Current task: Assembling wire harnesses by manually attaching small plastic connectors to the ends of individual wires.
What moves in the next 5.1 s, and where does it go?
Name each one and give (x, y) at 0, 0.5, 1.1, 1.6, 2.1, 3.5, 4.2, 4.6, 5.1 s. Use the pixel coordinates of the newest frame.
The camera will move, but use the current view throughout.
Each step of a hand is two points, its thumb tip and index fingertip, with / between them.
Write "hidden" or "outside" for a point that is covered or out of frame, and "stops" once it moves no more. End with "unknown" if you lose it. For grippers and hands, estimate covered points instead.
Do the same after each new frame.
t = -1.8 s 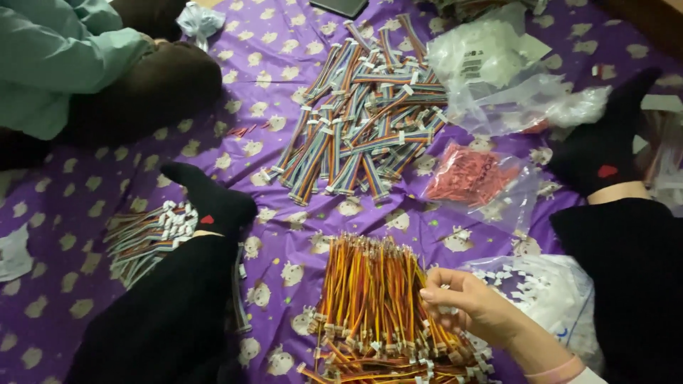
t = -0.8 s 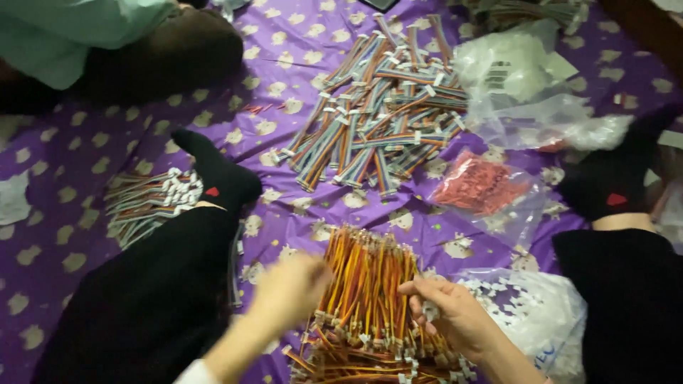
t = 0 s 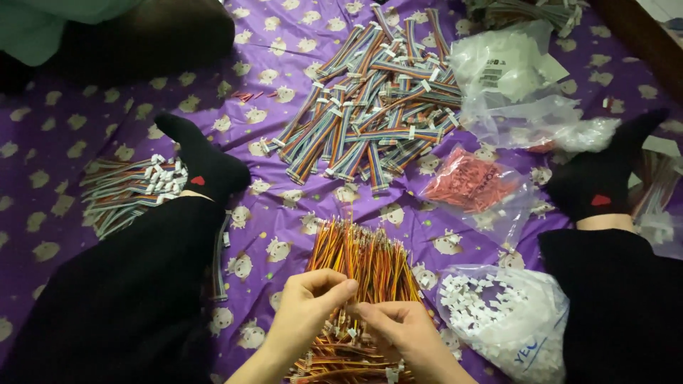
orange, red and yellow wire harness: (348, 267) (343, 298) (362, 310) (351, 317) (359, 327) (357, 330) (358, 335) (355, 327) (347, 333)
handful of small white connectors: hidden hidden hidden (414, 307) (417, 309) hidden (416, 333) (416, 337) (419, 312)
left hand: (354, 288)/(358, 294) (340, 252)/(351, 248) (383, 308)/(394, 308) (368, 299)/(376, 307) (377, 329)/(382, 335) (376, 329)/(379, 339) (380, 334)/(383, 340) (375, 323)/(383, 324) (368, 326)/(368, 338)
right hand: (365, 309)/(369, 336) (350, 351)/(343, 357) (402, 286)/(397, 297) (410, 299)/(391, 276) (396, 306)/(388, 301) (401, 293)/(387, 303) (393, 307)/(389, 313) (392, 309)/(379, 304) (397, 317)/(384, 306)

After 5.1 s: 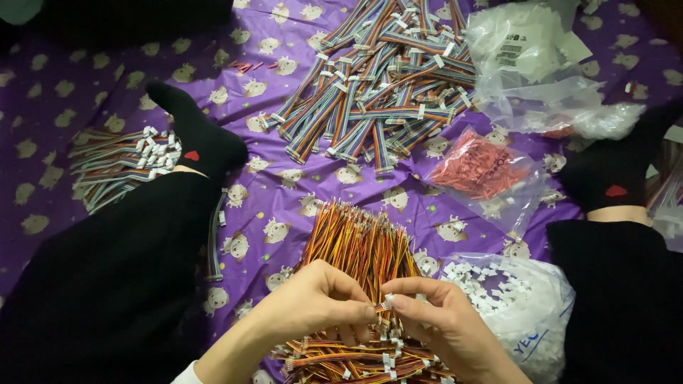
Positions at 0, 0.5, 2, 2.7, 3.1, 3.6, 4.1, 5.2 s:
orange, red and yellow wire harness: (347, 318) (345, 319) (320, 292) (333, 274) (332, 264) (337, 337) hidden hidden
orange, red and yellow wire harness: hidden hidden hidden hidden hidden hidden (317, 252) (373, 251)
small white plastic connector: (388, 302) (388, 303) (374, 296) (392, 279) (384, 285) hidden hidden hidden
left hand: (369, 313)/(368, 324) (364, 314)/(365, 326) (356, 298)/(363, 302) (370, 289)/(371, 286) (372, 288)/(372, 289) (357, 334)/(358, 328) (320, 247)/(316, 248) (365, 282)/(369, 281)
right hand: (398, 303)/(385, 291) (397, 307)/(386, 295) (382, 305)/(377, 291) (397, 288)/(390, 274) (390, 294)/(385, 282) (433, 263)/(419, 267) (398, 279)/(386, 289) (367, 302)/(357, 311)

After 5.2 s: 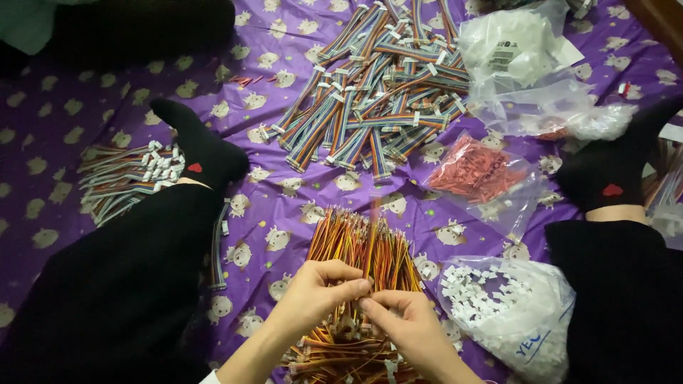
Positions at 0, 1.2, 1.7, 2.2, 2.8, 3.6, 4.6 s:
orange, red and yellow wire harness: (370, 256) (348, 312) (343, 323) (340, 323) (339, 318) (321, 304) (321, 306)
handful of small white connectors: hidden (410, 305) (420, 320) (418, 298) (426, 307) (415, 304) hidden
small white plastic connector: hidden hidden (388, 306) (389, 300) (382, 302) (377, 292) (374, 298)
left hand: (363, 287)/(367, 286) (372, 299)/(377, 309) (369, 311)/(370, 323) (368, 308)/(370, 320) (365, 310)/(367, 323) (364, 299)/(367, 306) (362, 303)/(364, 307)
right hand: (366, 307)/(357, 316) (405, 277)/(386, 272) (396, 300)/(389, 294) (400, 303)/(387, 289) (392, 312)/(381, 302) (386, 304)/(381, 288) (383, 308)/(375, 293)

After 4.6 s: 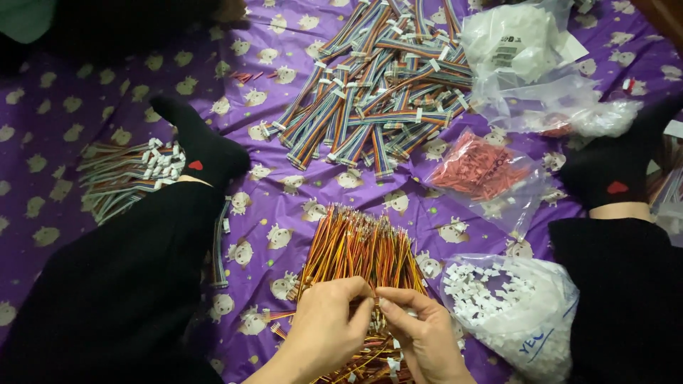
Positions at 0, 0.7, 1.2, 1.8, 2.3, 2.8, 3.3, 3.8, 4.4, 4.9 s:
orange, red and yellow wire harness: (323, 307) (338, 320) hidden hidden hidden hidden hidden hidden hidden hidden
orange, red and yellow wire harness: hidden hidden (303, 274) (320, 268) (369, 253) (342, 314) (355, 309) (351, 311) (346, 321) (347, 325)
left hand: (365, 305)/(367, 309) (371, 316)/(371, 326) (300, 268)/(297, 269) (295, 221)/(301, 228) (370, 292)/(379, 293) (367, 280)/(379, 280) (377, 302)/(387, 314) (375, 301)/(384, 314) (366, 308)/(368, 323) (371, 318)/(372, 332)
right hand: (385, 309)/(378, 294) (395, 305)/(388, 296) (417, 280)/(404, 285) (342, 332)/(333, 317) (368, 314)/(362, 325) (390, 297)/(385, 315) (404, 288)/(388, 291) (411, 276)/(387, 261) (400, 287)/(384, 287) (388, 320)/(374, 304)

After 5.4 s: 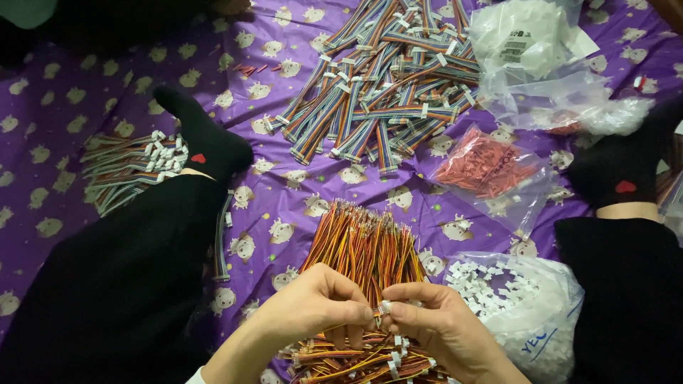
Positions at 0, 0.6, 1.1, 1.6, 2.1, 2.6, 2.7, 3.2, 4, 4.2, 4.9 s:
orange, red and yellow wire harness: (341, 322) (340, 323) (335, 310) (326, 304) (324, 299) (321, 295) (322, 296) (337, 330) hidden hidden hidden
orange, red and yellow wire harness: hidden hidden hidden hidden hidden hidden hidden hidden (368, 246) (360, 239) (364, 297)
small white plastic connector: (385, 306) (383, 306) (386, 295) (378, 295) (381, 294) (378, 294) (379, 295) hidden hidden hidden hidden
left hand: (367, 317)/(367, 329) (365, 317)/(364, 330) (369, 308)/(376, 315) (367, 303)/(371, 309) (365, 295)/(370, 302) (365, 297)/(367, 304) (365, 297)/(366, 307) (354, 311)/(364, 308) (368, 285)/(371, 283) (371, 283)/(379, 282) (383, 295)/(394, 302)
right hand: (395, 310)/(386, 296) (392, 310)/(384, 298) (391, 307)/(386, 293) (387, 305)/(382, 292) (389, 304)/(385, 289) (387, 305)/(382, 291) (386, 306)/(382, 292) (430, 268)/(418, 267) (377, 296)/(366, 305) (376, 305)/(370, 314) (408, 272)/(391, 279)

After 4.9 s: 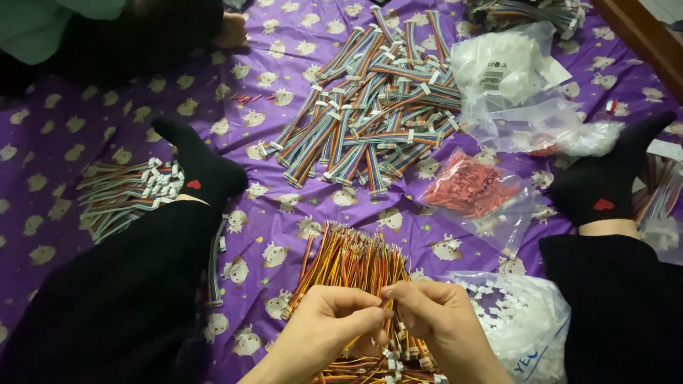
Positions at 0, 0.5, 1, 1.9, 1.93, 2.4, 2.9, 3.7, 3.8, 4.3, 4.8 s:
orange, red and yellow wire harness: (361, 318) (351, 317) (353, 331) (356, 339) (356, 339) (344, 340) (344, 341) (330, 332) (327, 324) (321, 316) (319, 312)
handful of small white connectors: hidden (402, 305) hidden hidden hidden hidden hidden (417, 324) (420, 320) (418, 324) (413, 327)
small white plastic connector: hidden hidden (386, 307) (385, 323) (385, 323) (390, 324) (388, 324) (379, 319) (382, 313) (379, 311) (374, 316)
left hand: (379, 316)/(390, 322) (372, 306)/(379, 316) (376, 317)/(377, 329) (380, 336)/(384, 345) (381, 336)/(384, 346) (370, 335)/(370, 344) (370, 335)/(371, 343) (365, 327)/(369, 337) (369, 327)/(375, 331) (364, 317)/(370, 322) (360, 318)/(365, 322)
right hand: (403, 292)/(387, 299) (410, 299)/(388, 279) (398, 310)/(387, 297) (387, 325)/(368, 325) (387, 327)/(368, 326) (399, 329)/(384, 321) (398, 329)/(384, 323) (386, 327)/(379, 316) (390, 322)/(382, 309) (386, 322)/(382, 309) (381, 325)/(374, 313)

